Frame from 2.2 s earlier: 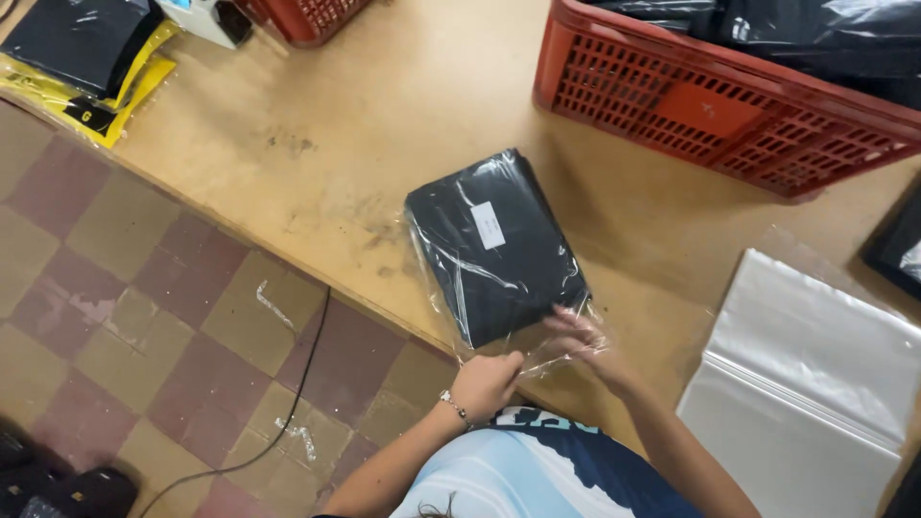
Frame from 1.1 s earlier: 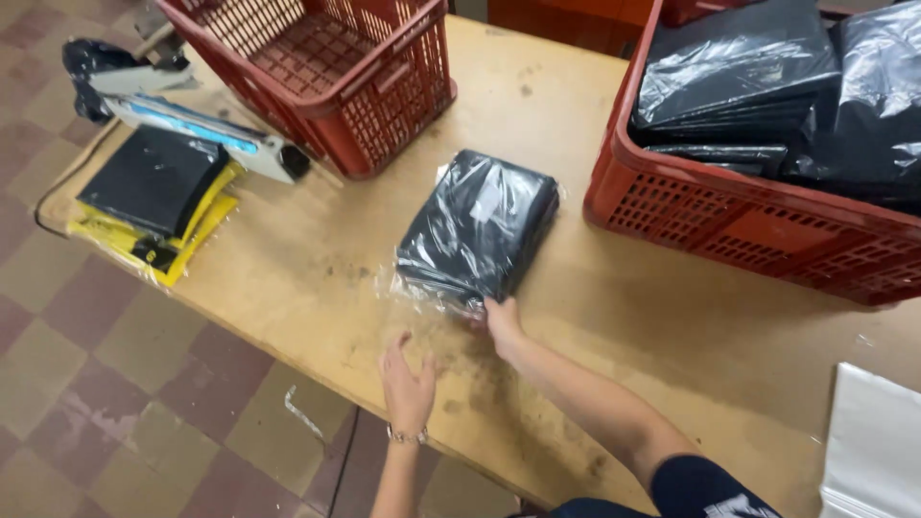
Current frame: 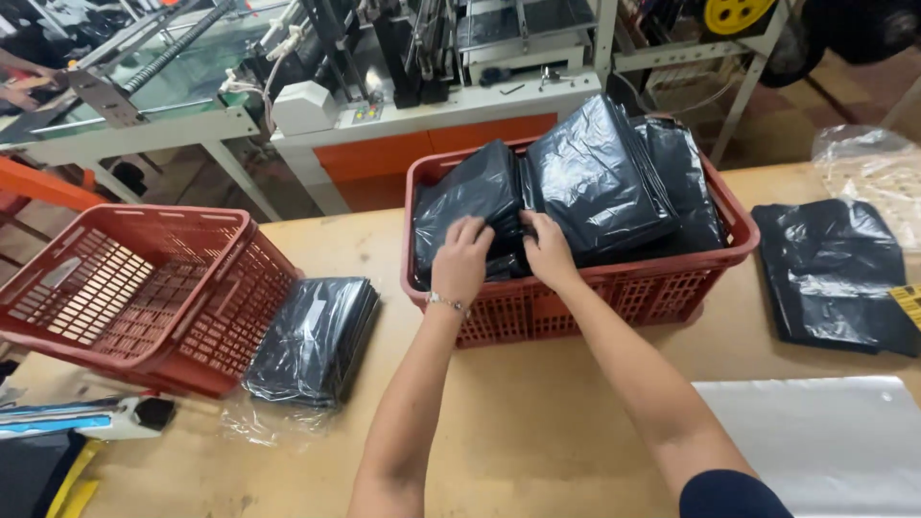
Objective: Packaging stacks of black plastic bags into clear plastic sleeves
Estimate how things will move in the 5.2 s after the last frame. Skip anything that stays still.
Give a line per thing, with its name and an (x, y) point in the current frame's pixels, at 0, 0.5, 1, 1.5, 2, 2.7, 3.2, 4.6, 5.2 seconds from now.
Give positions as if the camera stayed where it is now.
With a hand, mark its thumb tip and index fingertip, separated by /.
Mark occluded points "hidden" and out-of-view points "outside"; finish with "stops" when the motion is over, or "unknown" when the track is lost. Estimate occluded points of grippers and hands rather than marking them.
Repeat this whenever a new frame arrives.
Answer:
stack of black plastic bags: (468, 201) (469, 197) (465, 190) (454, 481) (487, 476) (473, 464) (473, 462) (477, 466) (471, 474)
left hand: (485, 247)/(489, 232) (501, 243)/(473, 189) (463, 181)/(440, 151) outside outside outside outside outside outside
right hand: (525, 236)/(519, 214) (532, 244)/(534, 198) (529, 227)/(526, 200) (527, 365)/(494, 360) (547, 468)/(560, 459) outside/(554, 515) outside outside/(541, 506) outside

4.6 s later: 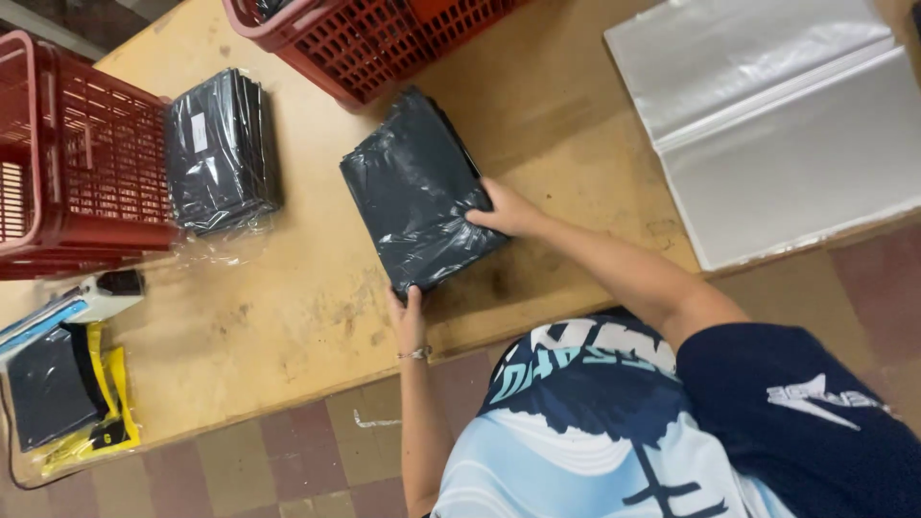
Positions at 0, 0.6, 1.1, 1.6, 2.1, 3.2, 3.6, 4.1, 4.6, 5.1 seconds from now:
stack of black plastic bags: (422, 194) (425, 208) (453, 239) stops
clear plastic sleeve: hidden hidden hidden (733, 2) (728, 8) (646, 54) (457, 173) (395, 203) (390, 203) (376, 209)
left hand: (415, 282)/(394, 274) (425, 305)/(418, 287) (538, 214)/(519, 189) (716, 107)/(715, 69) (705, 108)/(709, 70) (654, 67)/(640, 69) (356, 163)/(361, 158) (319, 196)/(284, 194) (438, 274)/(432, 272) (433, 255)/(424, 272)
right hand: (461, 215)/(473, 188) (485, 207)/(502, 198) outside outside outside (689, 74)/(659, 40) (526, 147)/(497, 148) (480, 284)/(448, 262) (443, 241)/(442, 236) (446, 228)/(459, 219)

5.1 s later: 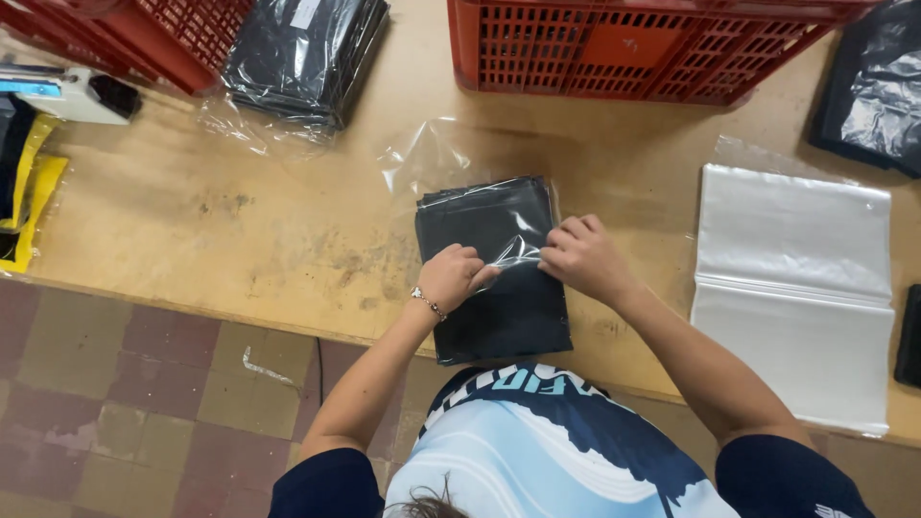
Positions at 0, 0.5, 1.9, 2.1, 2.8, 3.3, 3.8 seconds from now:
stack of black plastic bags: (492, 270) (492, 270) (493, 279) (494, 279) (490, 271) (493, 272) (489, 225)
clear plastic sleeve: (472, 201) (472, 207) (454, 129) (451, 134) (448, 141) (446, 150) (455, 173)
left hand: (497, 271)/(474, 279) (489, 286)/(474, 285) (409, 206)/(409, 201) (411, 218)/(411, 215) (417, 201)/(418, 207) (436, 211)/(412, 222) (423, 236)/(412, 252)
right hand: (534, 258)/(549, 257) (493, 290)/(507, 275) (547, 172)/(538, 164) (534, 187)/(529, 176) (540, 177)/(536, 189) (529, 194)/(546, 195) (549, 199)/(547, 210)

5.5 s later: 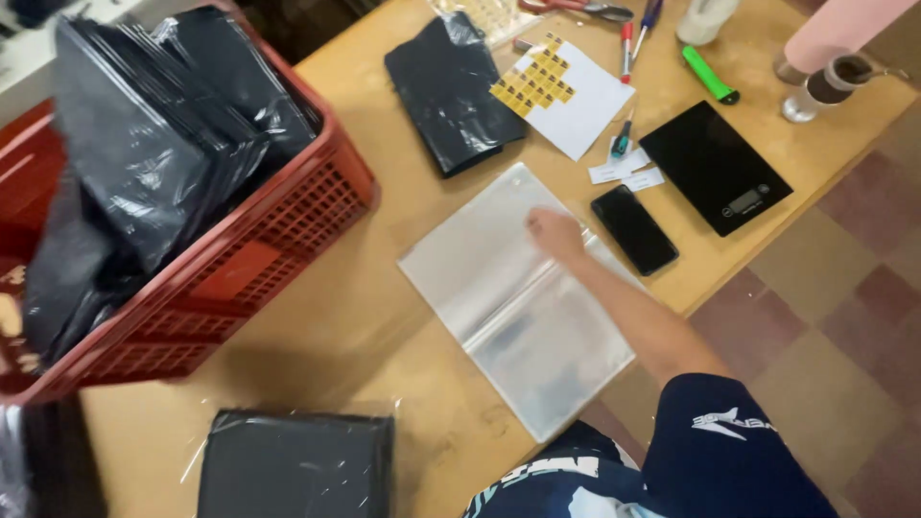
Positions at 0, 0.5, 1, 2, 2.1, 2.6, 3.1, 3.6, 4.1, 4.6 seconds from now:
stack of black plastic bags: (298, 468) (298, 468) (298, 468) (298, 468) (298, 468) (298, 468) (281, 494) (279, 497) outside outside
clear plastic sleeve: (295, 460) (295, 460) (295, 460) (295, 460) (295, 460) (299, 473) (294, 483) (291, 488) outside outside
small white paper label: (607, 173) (600, 167) (548, 251) (396, 497) (393, 507) outside (238, 470) (224, 484) outside outside
right hand: (533, 228)/(531, 225) (602, 183)/(601, 163) (604, 150)/(608, 156) (405, 483)/(411, 474) (397, 489)/(407, 481) (420, 507)/(406, 502) (375, 492)/(363, 482) (300, 486)/(314, 450) outside outside

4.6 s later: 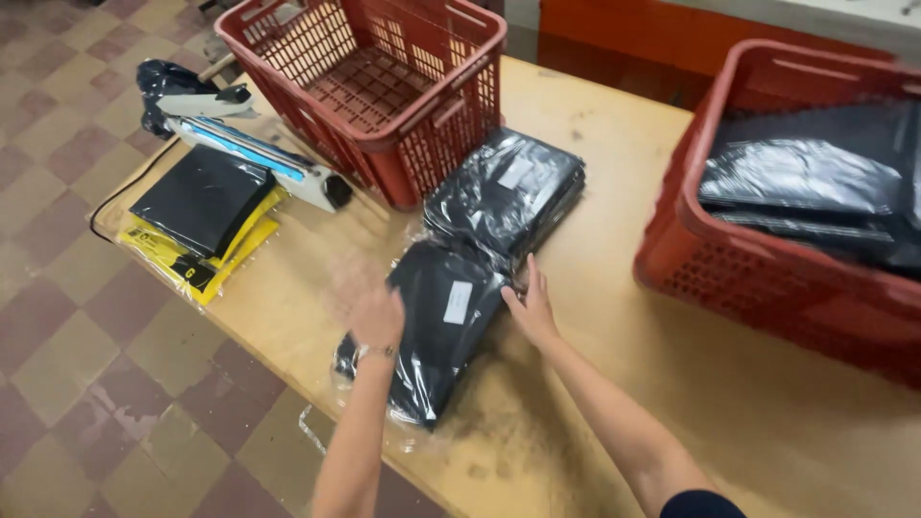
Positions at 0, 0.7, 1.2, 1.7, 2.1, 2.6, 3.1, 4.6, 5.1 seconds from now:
labelled clear pack of black bags: (505, 196) (505, 196) (492, 140) (495, 149) stops
stack of black plastic bags: (427, 328) (442, 318) (432, 327) (423, 297) (399, 237) stops
clear plastic sleeve: (427, 331) (442, 318) (431, 329) (423, 299) (397, 241) stops
small white paper label: (458, 302) (460, 297) (463, 302) (450, 260) (408, 199) stops
empty red plastic crate: (371, 89) (381, 72) stops
stack of black plastic bags: outside outside outside outside outside outside outside (837, 472) (640, 431)
left hand: (393, 291)/(374, 261) (422, 138)/(412, 99) (474, 399)/(402, 377) (446, 350)/(395, 336) (414, 328)/(384, 313) outside outside outside outside
right hand: (500, 291)/(529, 259) (487, 298)/(514, 249) (498, 201)/(505, 180) (483, 291)/(495, 270) (554, 430)/(549, 415) outside outside outside/(865, 342) (704, 452)/(701, 447)

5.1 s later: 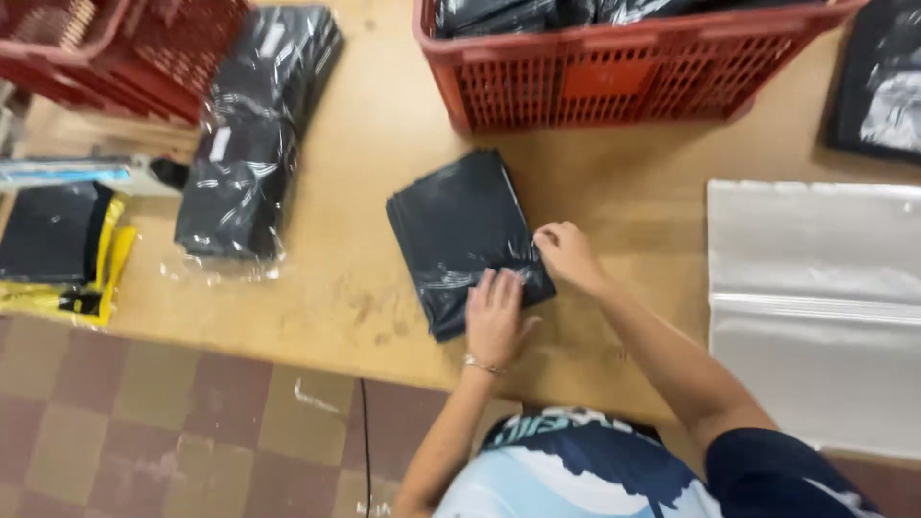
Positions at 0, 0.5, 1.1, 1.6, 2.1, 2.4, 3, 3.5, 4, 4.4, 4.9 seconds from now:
stack of black plastic bags: (469, 242) (458, 235) (465, 237) (474, 239) (472, 232) (472, 231) (479, 229) (476, 232) (390, 219) (508, 214) (592, 282)
thin stack of black plastic bags: hidden hidden hidden hidden hidden hidden hidden hidden (470, 245) (465, 202) (498, 225)
left hand: (526, 311)/(513, 279) (429, 306)/(424, 311) (455, 332)/(447, 313) (448, 322)/(451, 313) (464, 334)/(461, 318) (459, 320)/(458, 307) (468, 323)/(466, 303) (530, 301)/(504, 263) (381, 240)/(362, 231) (489, 270)/(496, 253) (616, 354)/(641, 335)
right hand: (532, 236)/(534, 235) (515, 274)/(541, 260) (517, 275)/(545, 272) (512, 251)/(516, 230) (520, 258)/(536, 245) (513, 262)/(535, 251) (532, 259)/(542, 251) (527, 260)/(537, 263) (478, 305)/(476, 278) (585, 168)/(518, 177) (881, 213)/(878, 201)

